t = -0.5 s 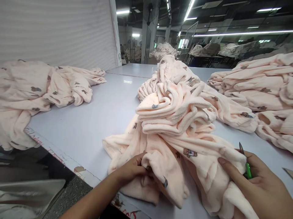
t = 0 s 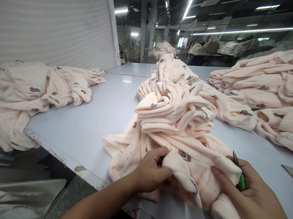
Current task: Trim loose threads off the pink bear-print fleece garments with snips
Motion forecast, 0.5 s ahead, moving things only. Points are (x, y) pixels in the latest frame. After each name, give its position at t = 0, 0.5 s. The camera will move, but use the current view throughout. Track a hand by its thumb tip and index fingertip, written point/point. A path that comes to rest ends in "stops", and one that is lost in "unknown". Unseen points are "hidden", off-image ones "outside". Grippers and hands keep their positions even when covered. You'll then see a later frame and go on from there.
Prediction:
green-handled thread snips: (239, 173) (191, 160)
left hand: (171, 173)/(174, 167) (170, 154)/(168, 150)
right hand: (213, 164)/(215, 158) (183, 162)/(177, 155)

